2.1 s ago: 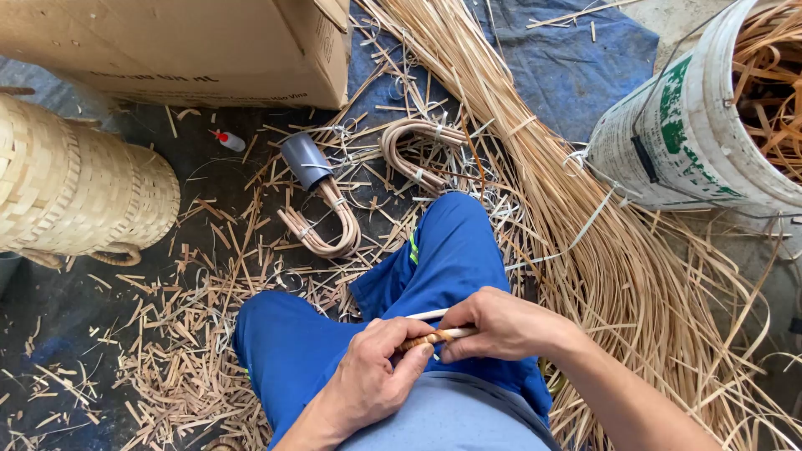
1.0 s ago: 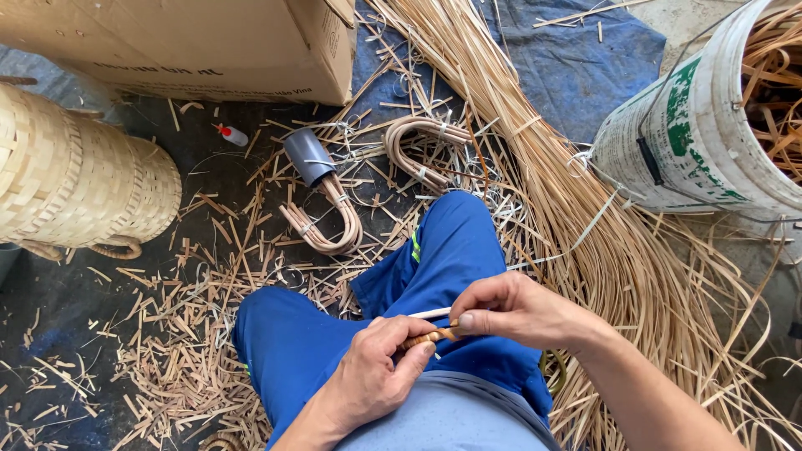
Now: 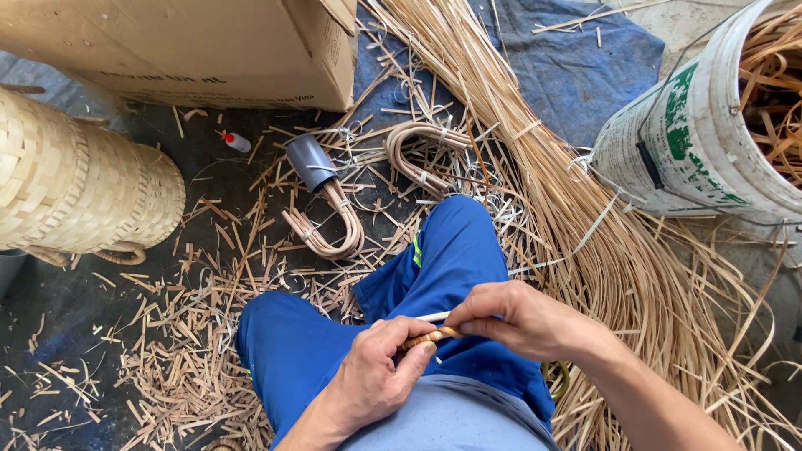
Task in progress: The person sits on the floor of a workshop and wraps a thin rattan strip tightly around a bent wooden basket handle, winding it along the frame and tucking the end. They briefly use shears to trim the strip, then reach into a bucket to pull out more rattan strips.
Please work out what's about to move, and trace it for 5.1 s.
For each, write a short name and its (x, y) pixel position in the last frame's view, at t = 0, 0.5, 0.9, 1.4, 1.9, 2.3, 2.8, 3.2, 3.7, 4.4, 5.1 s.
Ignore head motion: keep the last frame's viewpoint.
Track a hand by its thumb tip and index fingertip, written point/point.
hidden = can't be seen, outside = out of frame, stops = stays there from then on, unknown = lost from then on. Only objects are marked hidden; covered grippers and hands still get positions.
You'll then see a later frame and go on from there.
left hand: (429, 348)/(433, 332) (427, 343)/(430, 324) (429, 345)/(432, 323) (434, 344)/(434, 322) (437, 347)/(438, 325) (432, 343)/(432, 325) (437, 346)/(441, 325) (437, 347)/(440, 326) (438, 358)/(438, 344) (420, 342)/(420, 320) (422, 339)/(427, 319)
right hand: (466, 332)/(448, 326) (452, 354)/(444, 314) (452, 336)/(438, 318) (450, 333)/(448, 321) (463, 332)/(449, 296) (445, 336)/(440, 325) (449, 330)/(450, 323) (458, 344)/(462, 339) (455, 346)/(465, 362) (441, 338)/(447, 344) (447, 379)/(438, 330)

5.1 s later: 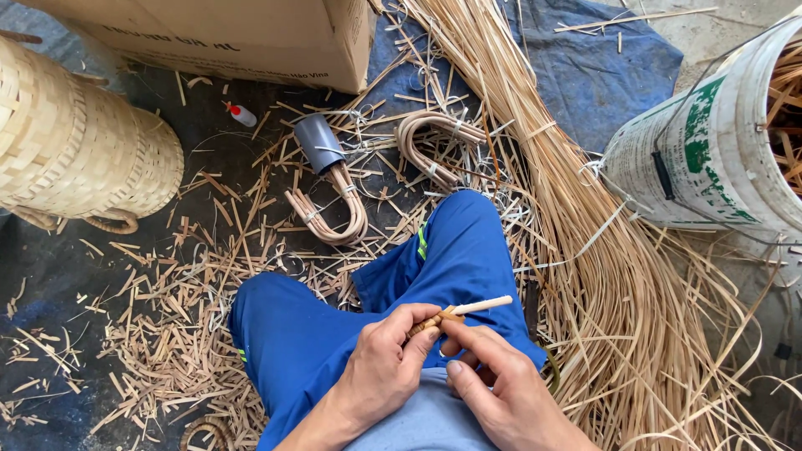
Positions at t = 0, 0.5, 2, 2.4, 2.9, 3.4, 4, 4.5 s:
rattan-wrapped U-shaped handle: (434, 322) (436, 322) (438, 320) (436, 310) (382, 424) (365, 434) (372, 450) (368, 445)
left hand: (431, 330)/(437, 310) (432, 328)/(438, 312) (423, 349)/(424, 324) (431, 338)/(427, 315) outside/(388, 443) (350, 428)/(362, 428) (355, 442)/(373, 442) (324, 428)/(341, 435)
right hand: (453, 372)/(446, 323) (459, 360)/(446, 327) (446, 326)/(457, 311) (436, 328)/(429, 312) (397, 438)/(391, 438) (382, 441)/(401, 424) (405, 448)/(420, 435) outside/(404, 418)

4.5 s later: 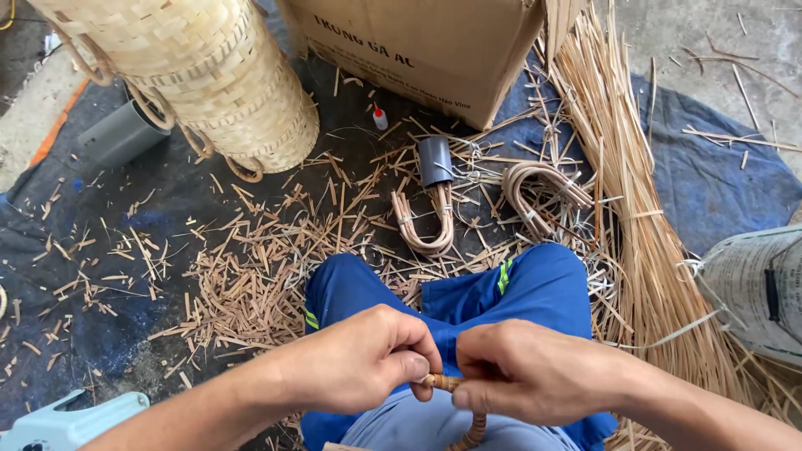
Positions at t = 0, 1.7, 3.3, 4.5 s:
rattan-wrapped U-shaped handle: (459, 395) (488, 356) hidden (460, 283)
left hand: (425, 366)/(435, 379) (467, 372)/(475, 346) unknown
right hand: (459, 404)/(491, 386) (505, 374)/(522, 375) (543, 442)/outside unknown

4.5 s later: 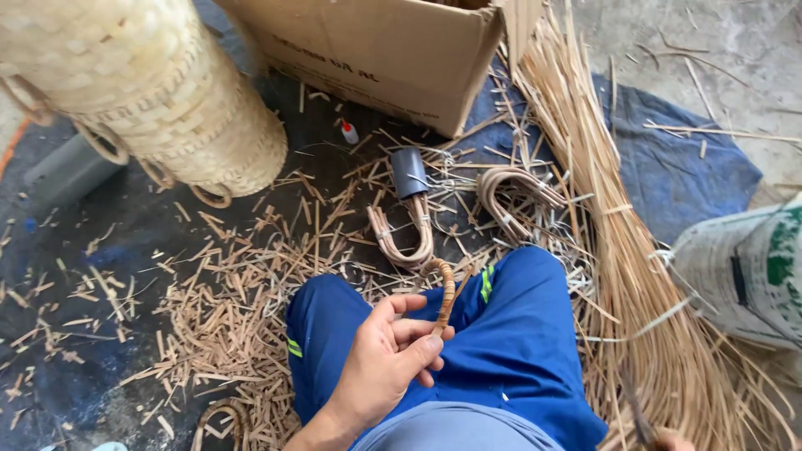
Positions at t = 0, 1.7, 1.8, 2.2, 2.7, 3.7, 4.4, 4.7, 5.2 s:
rattan-wrapped U-shaped handle: (446, 298) (224, 409) (217, 409) (204, 438) (204, 438) hidden hidden hidden hidden
tied bundle of bent handles: (403, 238) (403, 238) (403, 238) (395, 243) (408, 278) (388, 266) (363, 264) (328, 255) (368, 264)
bare U-shaped wooden handle: hidden hidden hidden hidden hidden (416, 285) (403, 303) (416, 266) (340, 275)
left hand: (437, 337)/(425, 303) (200, 432)/(177, 431) (210, 409)/(188, 408) (317, 336)/(311, 326) (363, 314)/(348, 306) (405, 296)/(412, 284) (393, 281)/(397, 265) (350, 268)/(332, 265) (322, 248)/(331, 242)

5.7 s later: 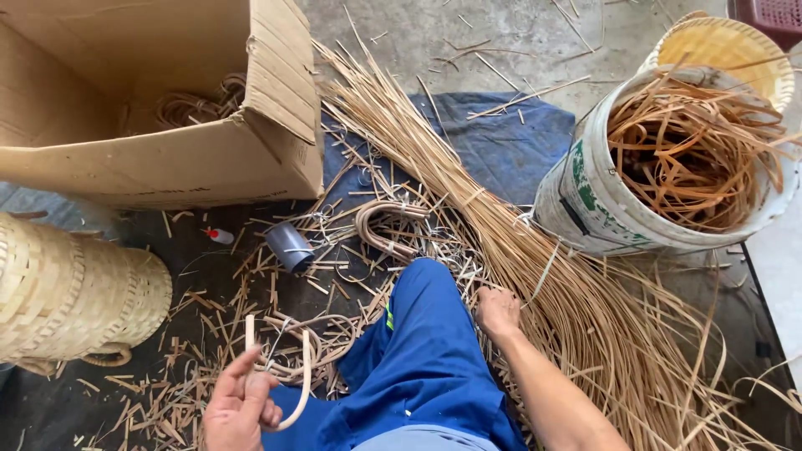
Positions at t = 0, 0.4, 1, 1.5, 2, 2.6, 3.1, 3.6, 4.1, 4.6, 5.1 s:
bare U-shaped wooden handle: (281, 382) (300, 391) (345, 369) (242, 363) (335, 366) (374, 399) (381, 396) stops
long thin brown rattan strip: hidden (469, 286) (360, 362) (351, 330) (384, 370) (427, 346) (497, 365) (505, 361) (509, 366) (520, 368) (515, 376)
left hand: (259, 381)/(249, 354) (287, 381)/(294, 365) (335, 361)/(347, 357) (236, 368)/(243, 351) (349, 395)/(351, 386) (378, 410)/(377, 390) (388, 419)/(386, 400) (391, 422)/(383, 398) (392, 421)/(384, 397) (393, 417)/(383, 393) (394, 417)/(389, 399)
right hand: (486, 302)/(481, 303) (470, 291)/(469, 288) (415, 379)/(410, 374) (501, 221)/(503, 220) (382, 426)/(365, 379) (433, 360)/(420, 351) (427, 375)/(416, 366) (422, 405)/(410, 396) (424, 403)/(411, 395) (427, 404)/(407, 393) (421, 407)/(406, 396)

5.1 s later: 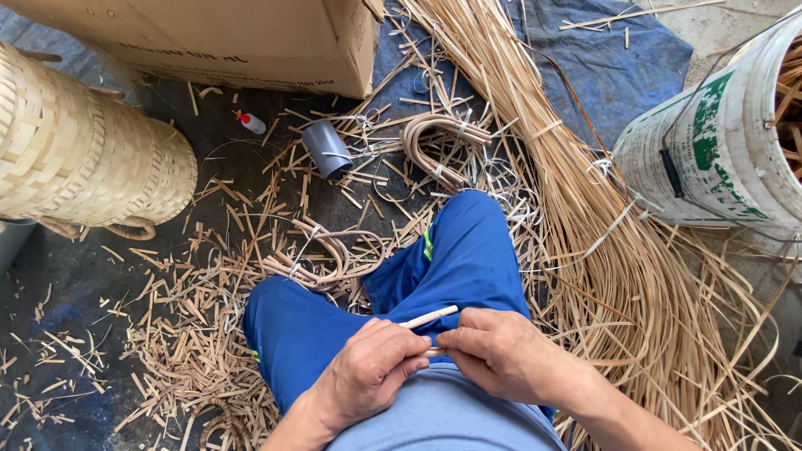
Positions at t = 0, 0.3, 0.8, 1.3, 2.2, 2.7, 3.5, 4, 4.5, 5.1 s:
bare U-shaped wooden handle: (417, 341) (415, 334) (426, 335) (442, 301) (432, 298) (430, 299) (455, 308) (437, 291) (438, 304) (452, 310)
long thin brown rattan strip: (570, 355) (472, 323) (477, 303) (463, 287) (482, 333) (497, 363) (460, 287) (460, 309) (487, 344) (451, 239)
left hand: (425, 364)/(424, 346) (420, 362)/(415, 344) (425, 355)/(418, 339) (437, 315)/(431, 305) (432, 308)/(432, 304) (444, 329)/(442, 320) (442, 321)/(443, 314) (431, 290)/(433, 290) (439, 313)/(440, 311) (442, 318)/(442, 307)
right hand: (454, 359)/(441, 346) (490, 315)/(486, 302) (509, 281)/(499, 284) (474, 305)/(465, 283) (481, 308)/(469, 281) (455, 319)/(451, 310) (460, 283)/(464, 291) (479, 303)/(471, 287) (446, 296)/(449, 284) (430, 293)/(442, 304)

